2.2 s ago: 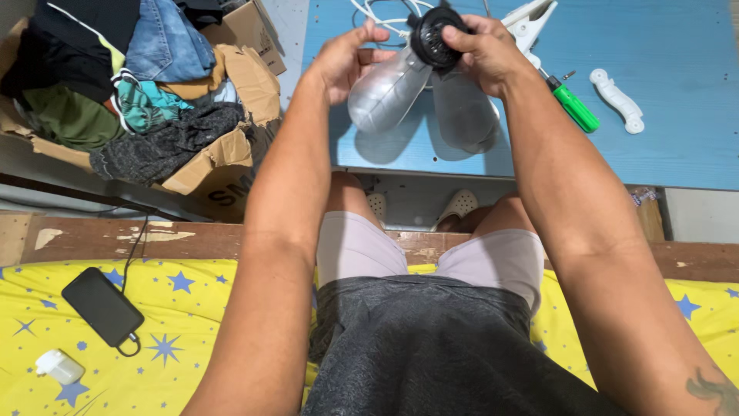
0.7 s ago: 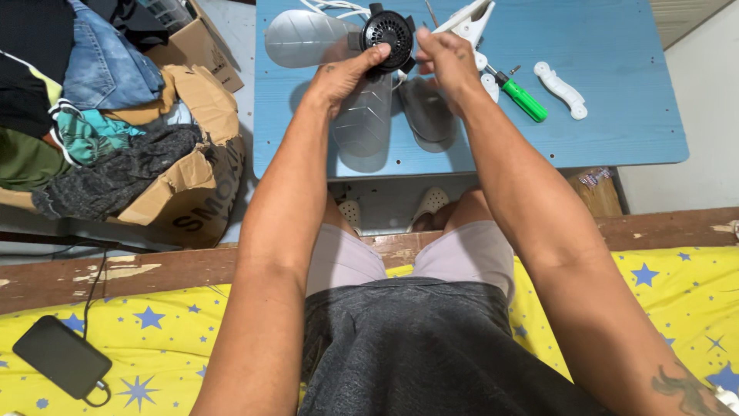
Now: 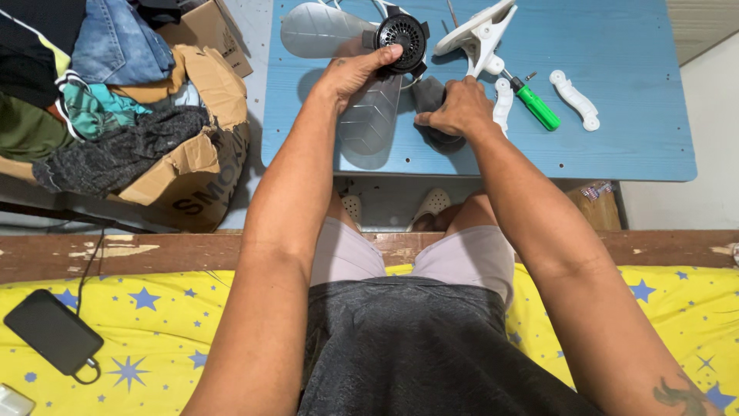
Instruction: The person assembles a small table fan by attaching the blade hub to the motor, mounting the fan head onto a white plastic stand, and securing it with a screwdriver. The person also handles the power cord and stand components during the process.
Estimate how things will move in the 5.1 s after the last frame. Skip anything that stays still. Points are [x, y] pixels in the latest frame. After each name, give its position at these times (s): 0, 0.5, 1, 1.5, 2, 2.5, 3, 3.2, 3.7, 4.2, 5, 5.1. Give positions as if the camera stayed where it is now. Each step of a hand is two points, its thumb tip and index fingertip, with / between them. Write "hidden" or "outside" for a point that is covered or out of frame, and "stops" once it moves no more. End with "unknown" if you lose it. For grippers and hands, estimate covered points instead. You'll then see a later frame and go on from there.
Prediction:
fan motor head with black hub: [401, 42] [393, 36] [394, 37] [395, 35] [396, 34] [408, 41] [426, 27] [422, 31] [411, 30] [400, 38] [393, 34] [393, 34]
translucent gray fan blade: [436, 113] [440, 90] [440, 89] [441, 86] [438, 85] [442, 98] [433, 105] [412, 107] [379, 105] [373, 108] stops
translucent gray fan blade: hidden [451, 135] [451, 135] [451, 135] [451, 135] [451, 135] [451, 135] [451, 135] [451, 135] [441, 114] [452, 90] [452, 88]
left hand: [397, 52]/[394, 55] [387, 46]/[391, 49] [389, 44]/[388, 49] [391, 42]/[385, 50] [392, 47]/[391, 53] [402, 54]/[396, 61] [375, 42]/[389, 36] [401, 62]/[399, 39] [410, 47]/[398, 69] [403, 52]/[389, 61] [393, 47]/[381, 63] [392, 43]/[381, 62]
right hand: [415, 123]/[451, 96] [432, 83]/[446, 64] [442, 67]/[447, 67] [440, 62]/[444, 67] [437, 57]/[440, 63] [432, 40]/[439, 19] [445, 12]/[420, 26] [437, 18]/[420, 24] [422, 37]/[430, 53] [416, 115]/[454, 87] [430, 99]/[454, 61] [437, 77]/[451, 55]

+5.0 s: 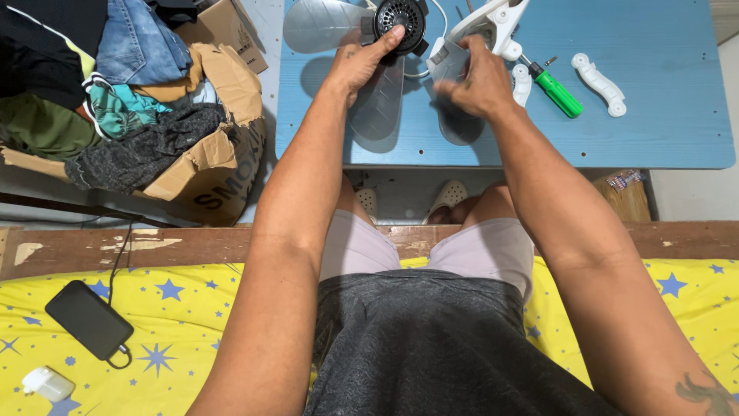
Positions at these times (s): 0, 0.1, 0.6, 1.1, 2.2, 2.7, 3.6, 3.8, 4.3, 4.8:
fan motor head with black hub: [400, 22] [399, 22] [400, 20] [403, 19] [414, 26] [439, 12] [407, 23] [410, 24] [403, 26] [400, 23]
translucent gray fan blade: [376, 98] [376, 98] [377, 95] [380, 96] [375, 100] [372, 53] [327, 32] [329, 30] [325, 34] [320, 28]
translucent gray fan blade: [456, 76] [456, 74] [450, 72] [449, 71] [454, 88] [453, 99] [390, 102] [392, 101] [384, 104] [380, 100]
translucent gray fan blade: [460, 121] [460, 121] [460, 121] [460, 121] [460, 121] [460, 121] [460, 121] [456, 107] [454, 82] [458, 76]
left hand: [399, 36]/[389, 53] [398, 32]/[389, 52] [399, 28]/[394, 50] [404, 29]/[397, 49] [412, 44]/[400, 62] [388, 38]/[392, 22] [410, 30]/[402, 27] [408, 33]/[401, 22] [402, 34]/[398, 35] [401, 28]/[395, 24]
right hand: [440, 88]/[464, 47] [447, 64]/[460, 41] [449, 47]/[455, 47] [446, 44]/[450, 47] [440, 19]/[451, 5] [457, 8]/[446, 20] [440, 82]/[471, 67] [431, 110]/[472, 83] [435, 99]/[464, 58] [451, 55]/[456, 55]

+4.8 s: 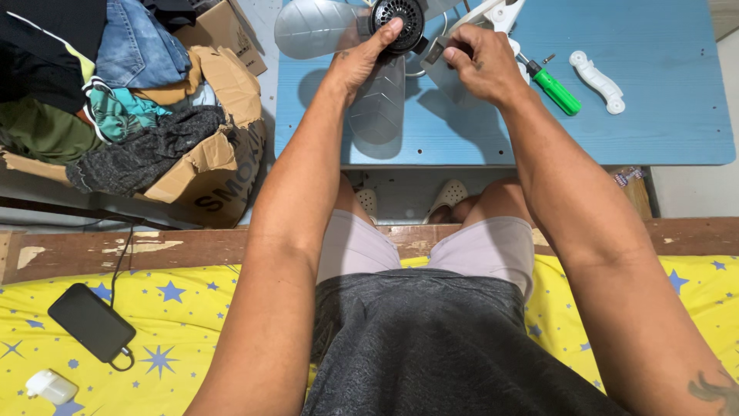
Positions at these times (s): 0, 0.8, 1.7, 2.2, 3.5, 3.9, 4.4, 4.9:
fan motor head with black hub: [397, 23] [400, 21] [407, 19] [403, 22] [389, 9] outside outside [358, 7]
translucent gray fan blade: [455, 76] [451, 67] [458, 67] [453, 52] hidden hidden hidden hidden
left hand: [398, 28]/[392, 24] [400, 28]/[409, 41] [400, 36]/[395, 22] [402, 58]/[379, 19] [364, 26]/[360, 8] [336, 23]/[310, 24] [393, 24]/outside [373, 4]/[357, 0]
right hand: [449, 54]/[453, 54] [443, 42]/[446, 42] [447, 40]/[449, 38] [441, 36]/[445, 31] [403, 36]/outside [393, 7]/outside outside unknown

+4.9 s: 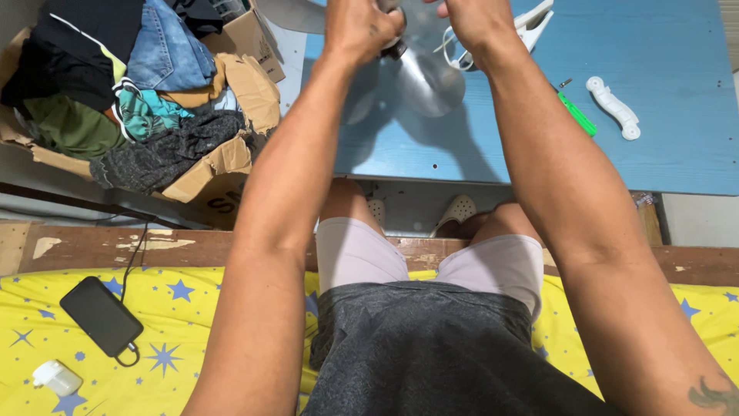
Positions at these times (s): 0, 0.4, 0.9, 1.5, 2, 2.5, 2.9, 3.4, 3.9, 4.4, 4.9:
fan motor head with black hub: [383, 18] [369, 35] [385, 41] [372, 36] [374, 33] [375, 25] [374, 37] stops
white clamp base: [530, 27] [530, 27] [530, 27] [530, 27] [523, 29] [524, 36] [538, 25] [557, 16] [554, 23] [479, 36] [482, 29]
white power cord with switch: [457, 55] [431, 78] [423, 87] [429, 89] [429, 90] [429, 90] [429, 90] [428, 77] [472, 112] [466, 123] [466, 123]
left hand: [397, 16]/[382, 12] [369, 40]/[366, 30] [397, 53]/[386, 8] [373, 42]/[368, 5] [385, 33]/[382, 9] [397, 28]/outside [414, 29]/[406, 19] [465, 80]/[462, 74] [499, 82]/[494, 55] [460, 43]/[440, 4] [462, 19]/[461, 27]

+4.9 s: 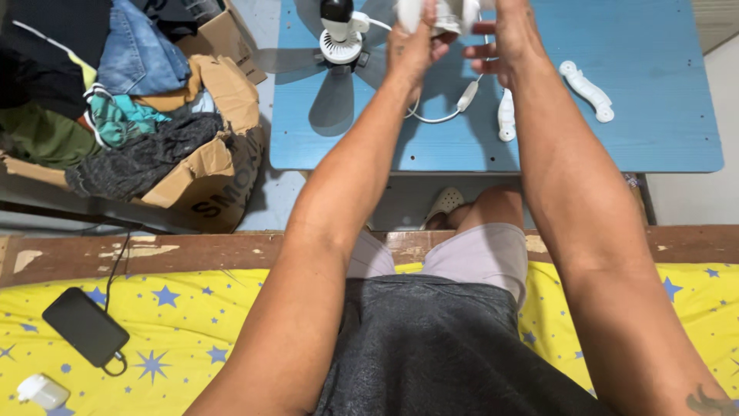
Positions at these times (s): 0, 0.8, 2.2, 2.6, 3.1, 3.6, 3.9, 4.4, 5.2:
white clamp base: [439, 14] [458, 31] [454, 9] [448, 22] [473, 39] [447, 31] [451, 27] [465, 39] [453, 43]
white curved plastic arm piece: [507, 113] [507, 113] [507, 113] [507, 113] [507, 113] [521, 76] [487, 87] [526, 82] [518, 92]
white power cord with switch: [445, 116] [428, 107] [400, 82] [409, 97] [404, 88] stops
left hand: [433, 8]/[435, 16] [417, 83]/[401, 69] [473, 54]/[473, 42] [458, 47]/[465, 46] [470, 55]/[473, 51] [434, 26]/[433, 32] [441, 34]/[426, 38] [456, 46]/[453, 47] [466, 72]/[425, 60]
right hand: outside/[486, 7] [464, 39]/[484, 9] [453, 37]/[467, 12] [463, 35]/[468, 9] [525, 80]/[535, 68] [504, 88]/[518, 78] [463, 84]/[490, 74] [495, 90]/[523, 69] [491, 90]/[512, 77]

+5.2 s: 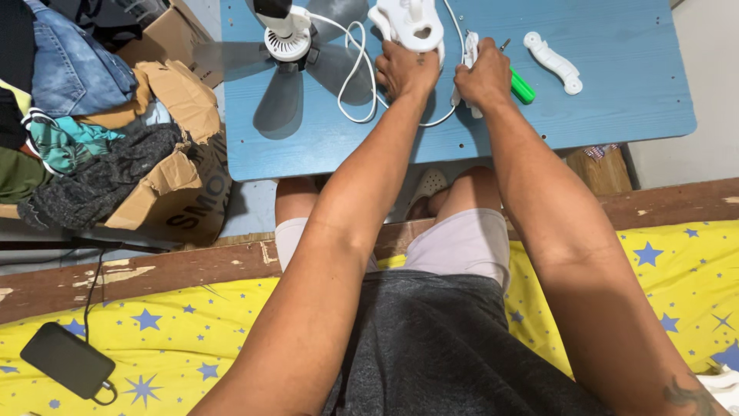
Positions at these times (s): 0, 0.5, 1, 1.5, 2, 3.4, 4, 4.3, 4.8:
white clamp base: [410, 23] [413, 30] [400, 2] stops
white curved plastic arm piece: [472, 72] [473, 70] [496, 55] [487, 50] [485, 41] [320, 34] [308, 34] [306, 32] [314, 34]
white curved plastic arm piece: [554, 62] [554, 62] [554, 62] [539, 62] [529, 21] outside outside outside outside
left hand: [431, 52]/[389, 43] [432, 63]/[405, 61] [498, 40]/[470, 38] [492, 33]/[484, 38] [491, 23]/[493, 32] [330, 5]/[329, 5] outside outside [321, 1]/outside
right hand: [460, 68]/[480, 52] [464, 67]/[473, 52] [487, 47]/[491, 53] [527, 58]/[532, 40] [514, 33]/[535, 4] [351, 5]/outside [344, 15]/outside [343, 12]/outside [355, 0]/outside

